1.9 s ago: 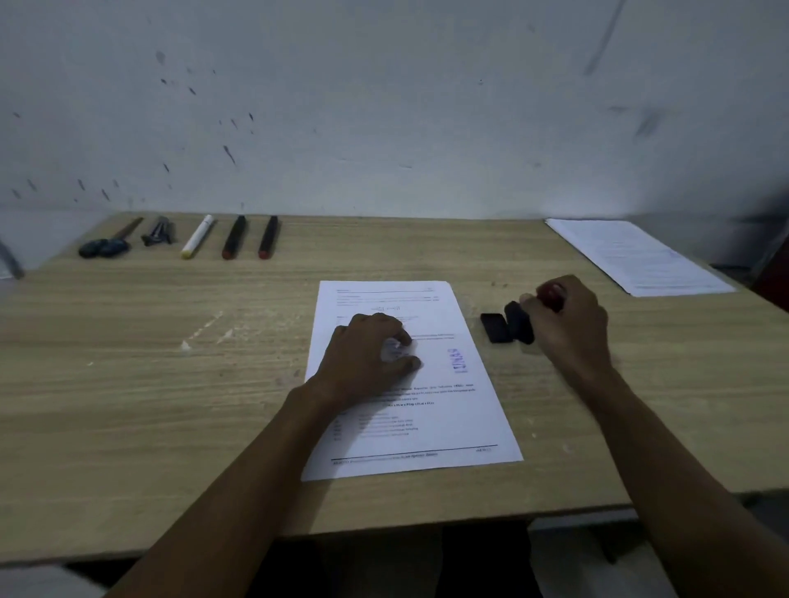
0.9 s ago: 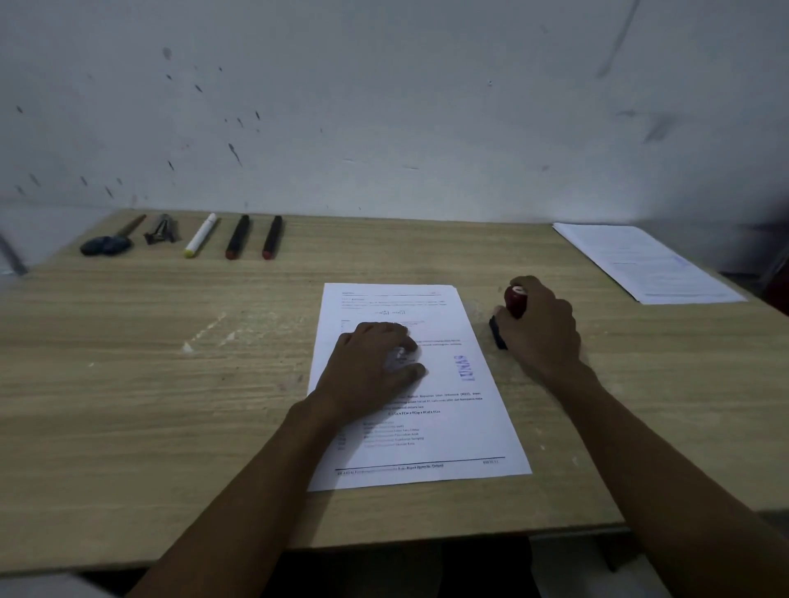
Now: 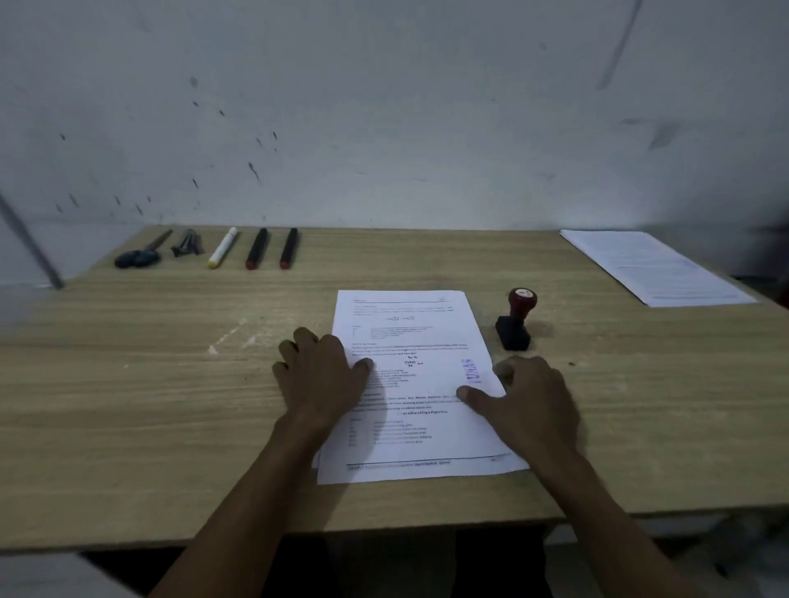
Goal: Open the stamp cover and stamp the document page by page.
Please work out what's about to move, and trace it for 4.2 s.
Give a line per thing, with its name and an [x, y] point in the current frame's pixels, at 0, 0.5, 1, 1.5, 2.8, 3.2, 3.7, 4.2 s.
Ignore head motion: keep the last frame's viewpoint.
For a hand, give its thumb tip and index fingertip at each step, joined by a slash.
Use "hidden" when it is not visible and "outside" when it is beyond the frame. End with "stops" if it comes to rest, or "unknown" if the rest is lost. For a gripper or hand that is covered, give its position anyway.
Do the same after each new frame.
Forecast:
printed sheet with formulas: [417, 376] [413, 372] [431, 291] [578, 225] [648, 273] [649, 274] [649, 264] [649, 264]
left hand: [371, 357]/[335, 356] [353, 345]/[338, 346] [357, 273]/[354, 274] [503, 181]/[511, 193] [604, 260]/[601, 249] [608, 254]/[601, 248] [609, 233]/[592, 225] [510, 240]/[501, 236]
right hand: [456, 385]/[489, 376] [473, 370]/[488, 361] [512, 329]/[521, 323] [668, 260]/[659, 260] [708, 270]/[717, 276] [707, 266]/[722, 267] [656, 261]/[663, 263] [519, 306]/[531, 273]

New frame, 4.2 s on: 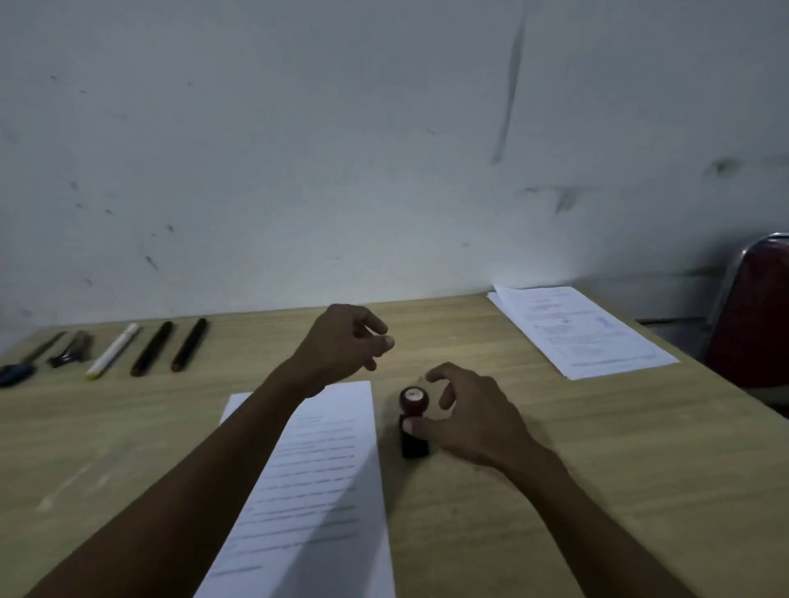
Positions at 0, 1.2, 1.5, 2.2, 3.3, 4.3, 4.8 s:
red-handled rubber stamp: [414, 417] [356, 464] [354, 465] [353, 458] [439, 426] [395, 421] [399, 424]
left hand: [392, 342]/[385, 336] [294, 533]/[307, 460] [293, 532]/[306, 460] [299, 530]/[306, 460] [308, 504]/[308, 447] [269, 473]/[266, 439] [233, 455]/[209, 437]
right hand: [402, 420]/[423, 372] [340, 450]/[353, 439] [339, 451]/[348, 443] [342, 455]/[353, 448] [426, 401]/[435, 401] [374, 434]/[385, 378] [384, 443]/[420, 422]

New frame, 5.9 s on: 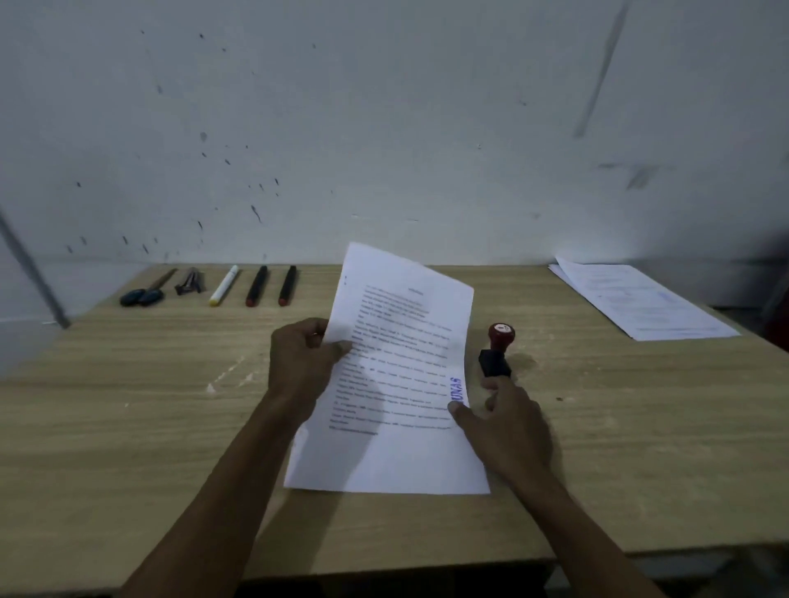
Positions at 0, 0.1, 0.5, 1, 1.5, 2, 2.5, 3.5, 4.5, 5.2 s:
printed sheet with lines of text: [394, 374] [392, 357] [405, 298] [569, 295] [635, 312] [638, 300] [640, 305] [661, 258] [681, 254] [672, 276]
stack of printed papers: [636, 302] [636, 302] [636, 302] [636, 302] [636, 302] [636, 302] [637, 309] [659, 259] [680, 255] [671, 276]
left hand: [351, 345]/[349, 329] [341, 330]/[339, 312] [328, 267]/[328, 258] [498, 251]/[495, 255] [578, 284]/[569, 278] [591, 283]/[585, 276] [604, 285]/[604, 279] [618, 257]/[611, 257] [632, 233]/[638, 220] [620, 247]/[625, 240]
right hand: [449, 400]/[482, 379] [434, 395]/[468, 379] [483, 336]/[472, 333] [643, 306]/[641, 313] [705, 312]/[713, 309] [694, 301]/[703, 299] [670, 304]/[698, 306] [715, 285]/[717, 268] [714, 275]/[730, 258] [713, 266]/[725, 249]

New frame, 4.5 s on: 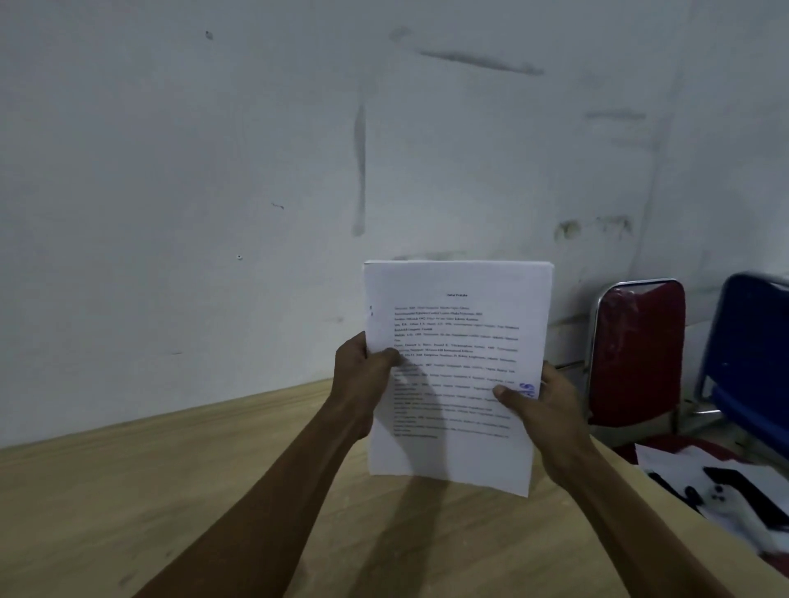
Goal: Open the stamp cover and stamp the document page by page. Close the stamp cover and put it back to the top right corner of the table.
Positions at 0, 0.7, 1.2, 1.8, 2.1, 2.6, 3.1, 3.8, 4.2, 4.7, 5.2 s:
printed sheet with lines of text: [455, 374] [464, 388] [459, 427] [458, 414] [457, 414] [456, 414] [451, 408] stops
stack of printed papers: [455, 374] [464, 388] [458, 425] [457, 413] [456, 413] stops
left hand: [398, 356]/[402, 337] [404, 363]/[408, 353] [410, 405]/[403, 399] [410, 390]/[401, 390] [411, 391]/[403, 390] [411, 391]/[408, 392] [402, 383]/[387, 384] [142, 532]/[147, 513] outside outside/[137, 593] outside
right hand: [496, 390]/[505, 367] [502, 369]/[509, 345] [488, 397]/[491, 391] [479, 383]/[485, 377] [480, 385]/[486, 374] [481, 386]/[487, 373] [453, 406]/[457, 380] outside/[237, 528] outside/[196, 594] outside outside/[189, 585]

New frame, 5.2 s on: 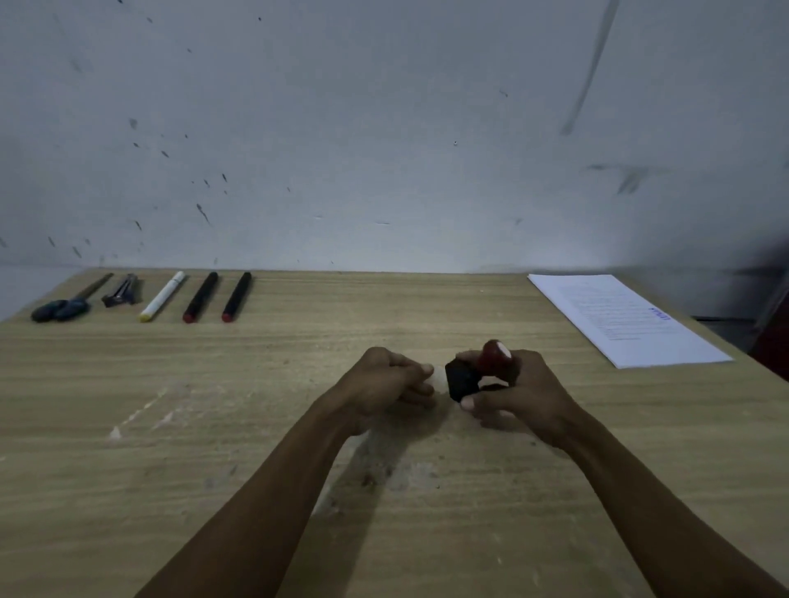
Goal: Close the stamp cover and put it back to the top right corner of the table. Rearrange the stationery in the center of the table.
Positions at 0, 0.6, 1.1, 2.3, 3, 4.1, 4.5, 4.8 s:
red-handled rubber stamp: [477, 370] [504, 368] [540, 352] [535, 273] stops
black stamp cover: [459, 388] [482, 382] [521, 366] [529, 287] stops
black marker with red end: [237, 296] [237, 296] [237, 296] [237, 296] [237, 296] [241, 295] [264, 303] [333, 307]
left hand: [430, 371]/[429, 378] [479, 395]/[473, 372] [533, 389]/[533, 358] [544, 292]/[531, 277] [511, 301]/[494, 266] [236, 310]/[222, 315] [250, 305]/[246, 323] [304, 317]/[301, 343]
right hand: [468, 409]/[460, 366] [496, 412]/[487, 363] [540, 375]/[534, 332] [531, 268]/[538, 256] [530, 286]/[537, 272] [322, 338]/[322, 338] [317, 328]/[321, 330] [332, 284]/[331, 304]

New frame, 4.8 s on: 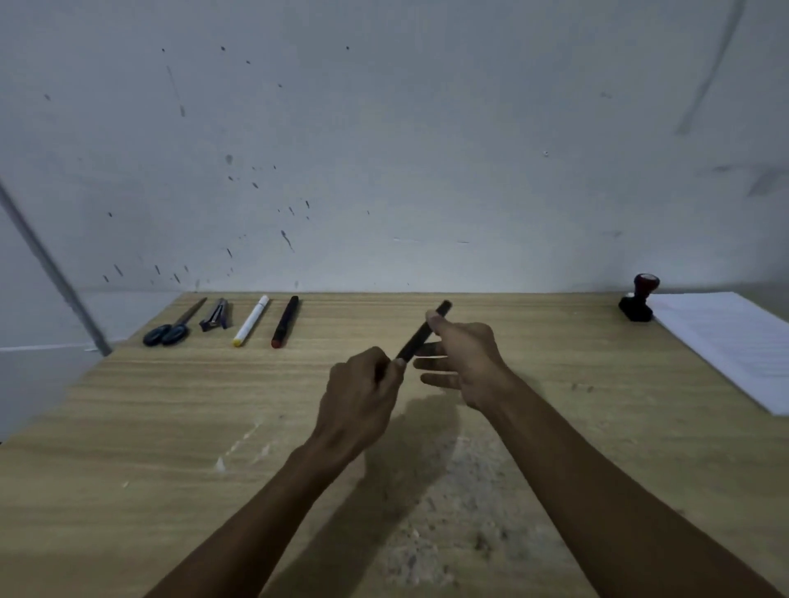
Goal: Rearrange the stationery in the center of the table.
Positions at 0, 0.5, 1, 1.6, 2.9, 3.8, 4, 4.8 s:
black marker with red end: [419, 337] [448, 379] [487, 398] [574, 454] [599, 471] [604, 477] [604, 477] hidden
black marker with red end: [285, 321] [285, 321] [295, 315] [484, 448] [584, 498] [557, 539] [557, 539] hidden
left hand: [401, 353]/[397, 381] [309, 328]/[310, 339] [295, 324]/[286, 322] [495, 463]/[472, 457] [578, 501]/[542, 478] [386, 406]/[362, 390] [298, 384]/[289, 379] [216, 299]/[203, 307]
right hand: [426, 315]/[423, 337] [445, 361]/[450, 369] [471, 378]/[481, 379] [557, 435]/[570, 424] [567, 439]/[593, 431] [435, 401]/[450, 390] [358, 398]/[373, 390] [246, 323]/[254, 317]

